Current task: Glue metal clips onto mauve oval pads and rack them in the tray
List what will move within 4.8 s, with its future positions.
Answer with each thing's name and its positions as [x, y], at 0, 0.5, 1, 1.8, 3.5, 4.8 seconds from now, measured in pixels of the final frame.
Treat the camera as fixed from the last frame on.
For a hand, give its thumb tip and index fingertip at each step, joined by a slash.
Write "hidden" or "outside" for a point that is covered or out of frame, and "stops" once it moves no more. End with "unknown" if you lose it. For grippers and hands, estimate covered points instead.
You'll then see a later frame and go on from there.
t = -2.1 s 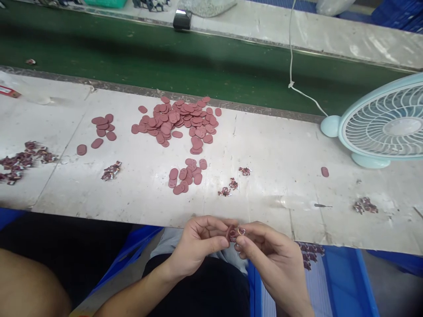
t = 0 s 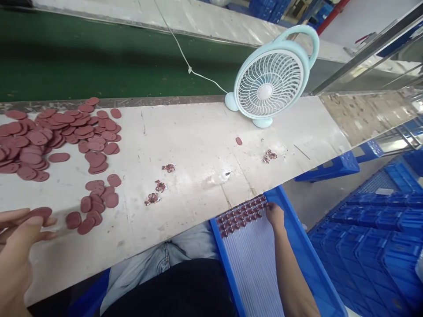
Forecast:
clear plastic glue bottle: [217, 179] [217, 179] [213, 202] [214, 231] hidden [217, 179]
mauve oval pad: hidden [132, 241] [151, 237] [155, 245] [150, 247] [120, 247]
metal clip: [153, 198] [153, 198] [153, 198] [153, 198] [153, 198] [146, 236]
right hand: [266, 201]/[268, 200] [267, 193]/[240, 198] [215, 198]/[200, 196] [194, 239]/[193, 219] unknown

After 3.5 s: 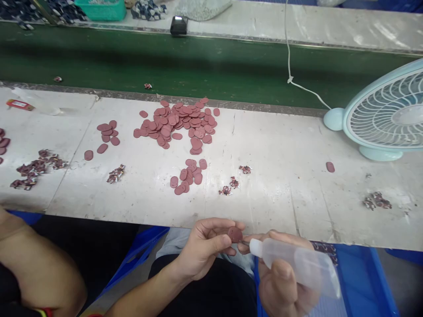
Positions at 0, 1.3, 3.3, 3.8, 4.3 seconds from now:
mauve oval pad: [235, 234] [213, 221] [349, 278] [330, 272] hidden
metal clip: [225, 190] [226, 222] [347, 278] [328, 271] hidden
left hand: [232, 239]/[234, 226] [210, 227]/[210, 216] unknown

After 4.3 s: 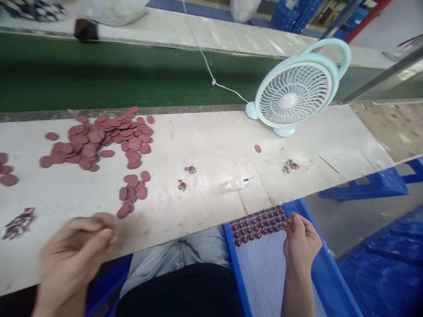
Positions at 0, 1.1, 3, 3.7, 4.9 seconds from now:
clear plastic glue bottle: [235, 184] [213, 215] [229, 233] [236, 183] [236, 183]
mauve oval pad: hidden [168, 253] [159, 244] [129, 239] [140, 251]
metal clip: [182, 185] [182, 185] [182, 185] [182, 185] [183, 236]
right hand: [294, 215]/[288, 214] [218, 213]/[200, 210] [223, 224]/[218, 215] [183, 195]/[182, 187] [163, 248]/[169, 243]

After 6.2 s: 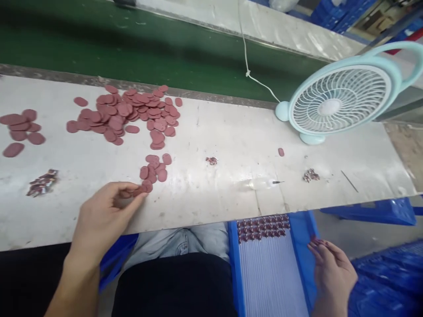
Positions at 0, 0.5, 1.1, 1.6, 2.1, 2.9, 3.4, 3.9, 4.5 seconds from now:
clear plastic glue bottle: [256, 184] [256, 184] [256, 184] [252, 175] [258, 174] [243, 220] [241, 242] [241, 245] [240, 250]
mauve oval pad: [315, 242] [292, 237] hidden hidden hidden hidden hidden hidden hidden
mauve oval pad: [146, 187] [140, 199] [131, 218] [190, 232] [183, 229] [194, 232] stops
metal clip: [315, 242] [292, 237] hidden hidden hidden hidden hidden hidden hidden
right hand: [315, 244]/[322, 242] [291, 232]/[293, 231] [317, 226]/[321, 225] [257, 182]/[257, 182] [253, 175]/[268, 170] [258, 205]/[233, 211] [234, 235]/[239, 222] unknown

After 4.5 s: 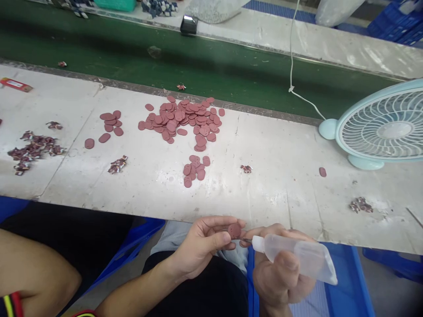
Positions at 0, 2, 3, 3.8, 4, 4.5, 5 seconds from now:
clear plastic glue bottle: [296, 255] [303, 200] stops
mauve oval pad: [234, 230] [200, 193] [258, 231] [258, 232] [256, 231] [254, 232] [289, 270]
metal clip: hidden hidden [261, 231] [261, 232] [260, 231] [258, 231] [290, 269]
left hand: [232, 235]/[237, 221] [197, 197]/[201, 188] [253, 237]/[251, 239] [252, 238]/[253, 239] [249, 238]/[251, 239] [248, 239]/[251, 240] [256, 251]/[261, 246]

